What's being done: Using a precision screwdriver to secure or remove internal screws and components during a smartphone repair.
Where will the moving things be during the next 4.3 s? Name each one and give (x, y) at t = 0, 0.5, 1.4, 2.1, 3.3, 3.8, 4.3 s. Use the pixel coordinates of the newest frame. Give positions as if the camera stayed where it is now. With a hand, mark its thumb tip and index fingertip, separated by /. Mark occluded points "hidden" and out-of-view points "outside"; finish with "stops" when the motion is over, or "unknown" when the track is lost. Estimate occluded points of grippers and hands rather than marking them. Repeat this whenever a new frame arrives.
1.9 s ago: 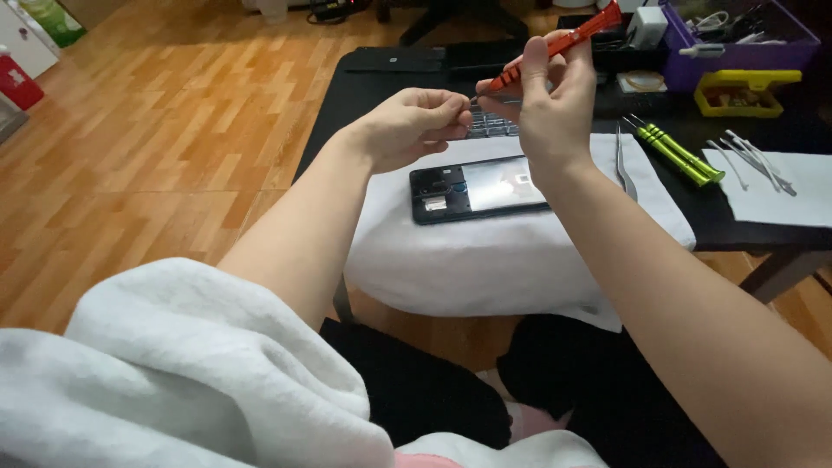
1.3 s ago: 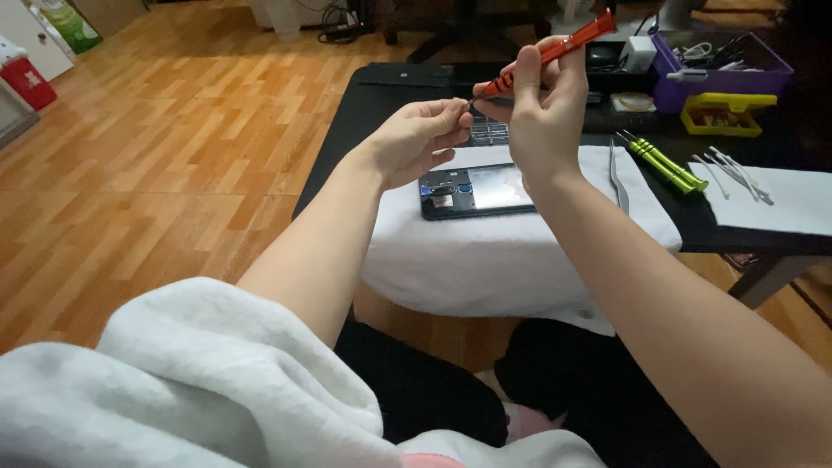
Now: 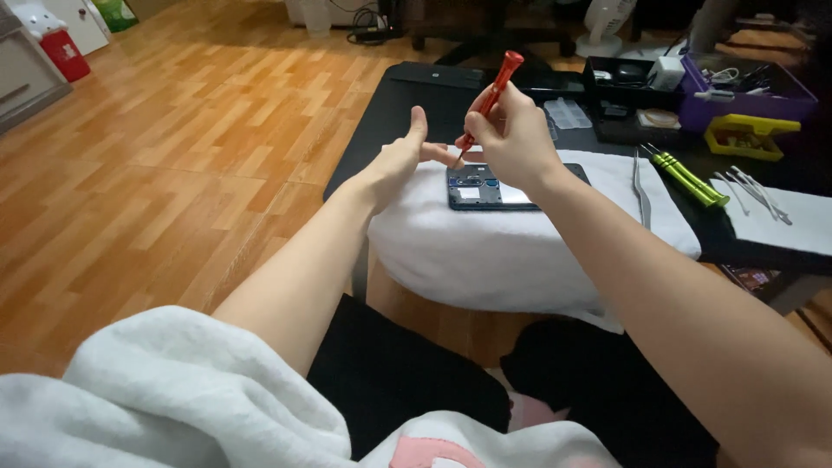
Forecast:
red precision screwdriver: (490, 100) (469, 118) (460, 120) (462, 119) (453, 126) (459, 122) (462, 119)
left hand: (420, 103)/(464, 170) (417, 110)/(464, 181) (454, 208)/(449, 134) (460, 215)/(446, 148) (463, 216)/(443, 145) (463, 213)/(443, 147) (459, 210)/(449, 146)
right hand: (469, 116)/(471, 116) (450, 140)/(451, 133) (444, 144)/(461, 61) (446, 152)/(462, 70) (451, 160)/(450, 68) (456, 152)/(465, 70) (457, 153)/(462, 74)

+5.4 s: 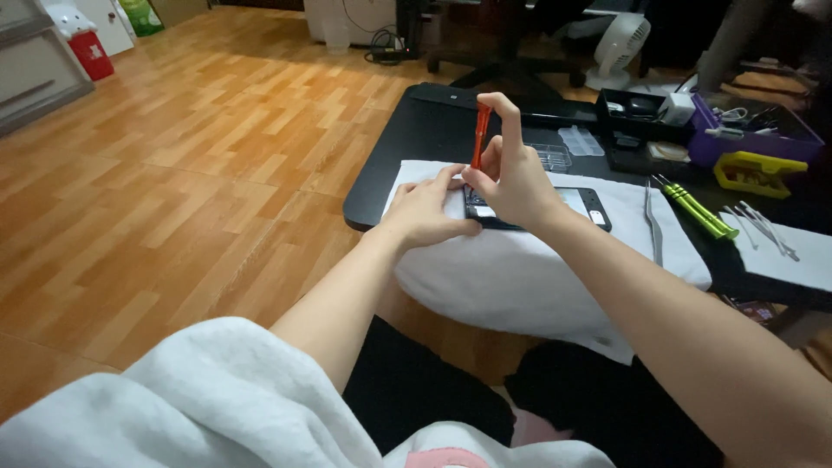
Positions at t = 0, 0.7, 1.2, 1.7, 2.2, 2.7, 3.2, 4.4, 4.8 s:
red precision screwdriver: (480, 140) (485, 139) (478, 140) (472, 143) (477, 143) (482, 141) (471, 144) (552, 143) (606, 145)
left hand: (478, 233)/(461, 169) (481, 231)/(461, 170) (478, 233)/(462, 170) (484, 231)/(463, 171) (479, 231)/(462, 171) (482, 231)/(462, 170) (485, 232)/(462, 175) (473, 214)/(468, 176) (499, 165)/(511, 158)
right hand: (468, 176)/(483, 94) (468, 175)/(490, 95) (465, 178)/(486, 94) (460, 177)/(476, 97) (472, 171)/(478, 94) (464, 164)/(481, 97) (468, 173)/(472, 94) (525, 135)/(532, 149) (582, 137)/(583, 149)

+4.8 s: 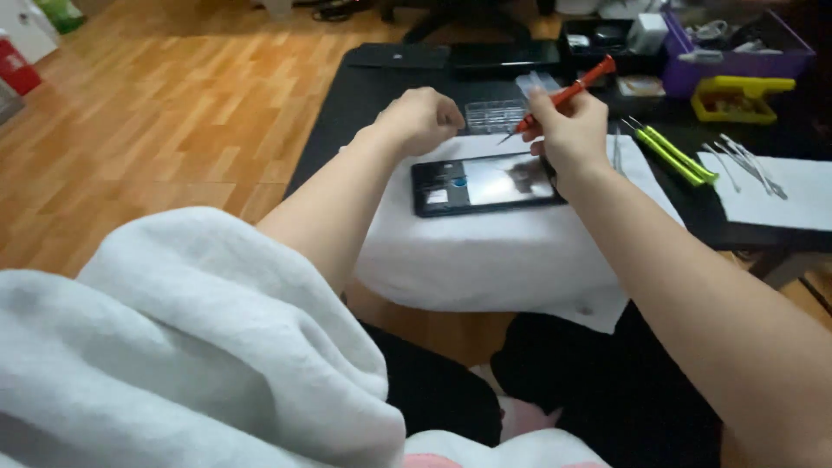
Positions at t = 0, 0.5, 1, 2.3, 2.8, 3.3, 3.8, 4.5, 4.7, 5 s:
red precision screwdriver: (562, 97) (575, 97) (575, 100) (461, 106) (450, 115) (458, 117) (488, 91) (500, 103) (501, 89) (464, 94)
left hand: (449, 135)/(461, 125) (475, 134)/(485, 125) (475, 135)/(478, 131) (418, 13)/(435, 17) (413, 35)/(424, 34) (419, 45)/(430, 43) (416, 48)/(431, 45) (408, 126)/(413, 127) (417, 147)/(423, 146) (427, 178)/(430, 169)
right hand: (534, 92)/(537, 105) (541, 94)/(543, 104) (542, 98)/(544, 106) (435, 92)/(427, 88) (431, 105)/(415, 104) (429, 94)/(419, 75) (448, 71)/(450, 53) (462, 94)/(456, 96) (467, 93)/(461, 101) (438, 114)/(438, 113)

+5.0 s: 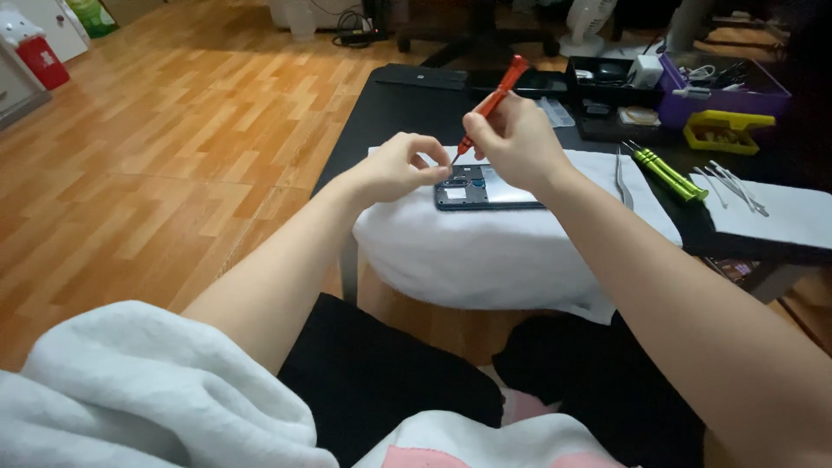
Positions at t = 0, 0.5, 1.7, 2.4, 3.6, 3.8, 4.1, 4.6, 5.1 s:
red precision screwdriver: (491, 104) (452, 120) (445, 134) stops
left hand: (452, 176)/(454, 169) (434, 188)/(442, 189) (428, 208)/(442, 170) (450, 216)/(454, 162) (454, 220)/(455, 167) (451, 219)/(455, 164) (450, 220)/(451, 165) (451, 220)/(453, 161) (450, 223)/(449, 178)
right hand: (468, 119)/(466, 119) (440, 139)/(441, 136) (434, 159)/(432, 153) (442, 155)/(439, 80) (437, 170)/(436, 84) (435, 169)/(443, 85) (438, 170)/(436, 89) stops

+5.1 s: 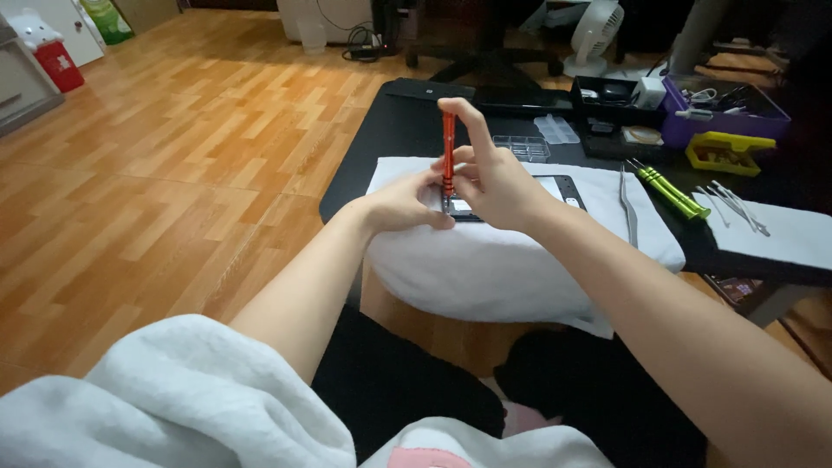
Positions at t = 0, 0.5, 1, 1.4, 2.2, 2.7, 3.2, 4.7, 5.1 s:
red precision screwdriver: (449, 152) (455, 153) (451, 153) (457, 153) (449, 153) (454, 151) (461, 150) (450, 151) (482, 153)
left hand: (456, 235)/(455, 192) (459, 231)/(459, 170) (453, 232)/(457, 183) (458, 235)/(459, 173) (452, 236)/(456, 176) (455, 236)/(456, 181) (460, 235)/(460, 171) (458, 239)/(458, 195) (451, 225)/(454, 170)
right hand: (449, 187)/(443, 104) (448, 185)/(454, 101) (443, 189)/(446, 107) (444, 187)/(456, 105) (445, 185)/(444, 104) (452, 183)/(452, 102) (448, 182)/(461, 105) (444, 180)/(443, 100) (460, 175)/(484, 108)

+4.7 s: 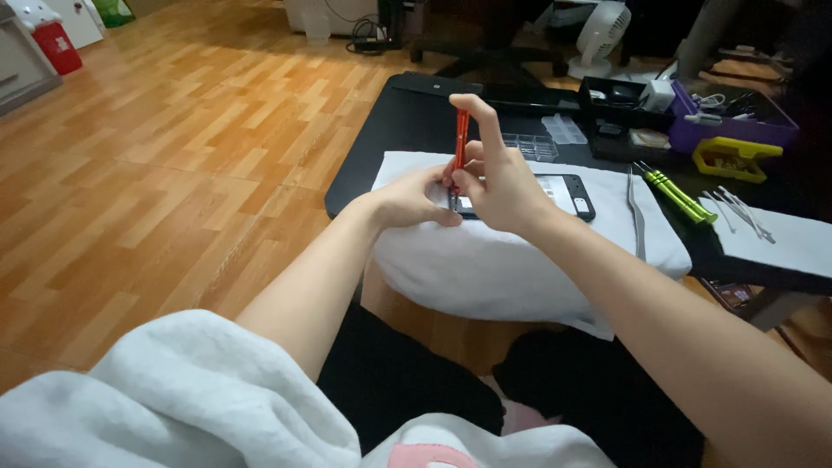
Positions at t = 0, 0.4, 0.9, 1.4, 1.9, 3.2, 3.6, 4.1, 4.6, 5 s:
red precision screwdriver: (460, 147) (492, 150) (484, 133) (465, 134) (455, 138) (476, 127) (464, 124) (454, 127) (488, 117) (474, 118)
left hand: (464, 236)/(465, 192) (458, 222)/(461, 167) (458, 221)/(459, 158) (457, 223)/(457, 157) (459, 223)/(466, 164) (458, 223)/(451, 159) (458, 223)/(450, 156) (458, 223)/(452, 158) (455, 223)/(444, 157) (457, 218)/(444, 156)
right hand: (453, 176)/(456, 95) (469, 172)/(496, 104) (465, 158)/(496, 87) (462, 160)/(465, 90) (444, 156)/(452, 96) (463, 137)/(484, 85) (454, 139)/(466, 81) (447, 142)/(455, 82) (475, 124)/(502, 75) (461, 130)/(479, 76)

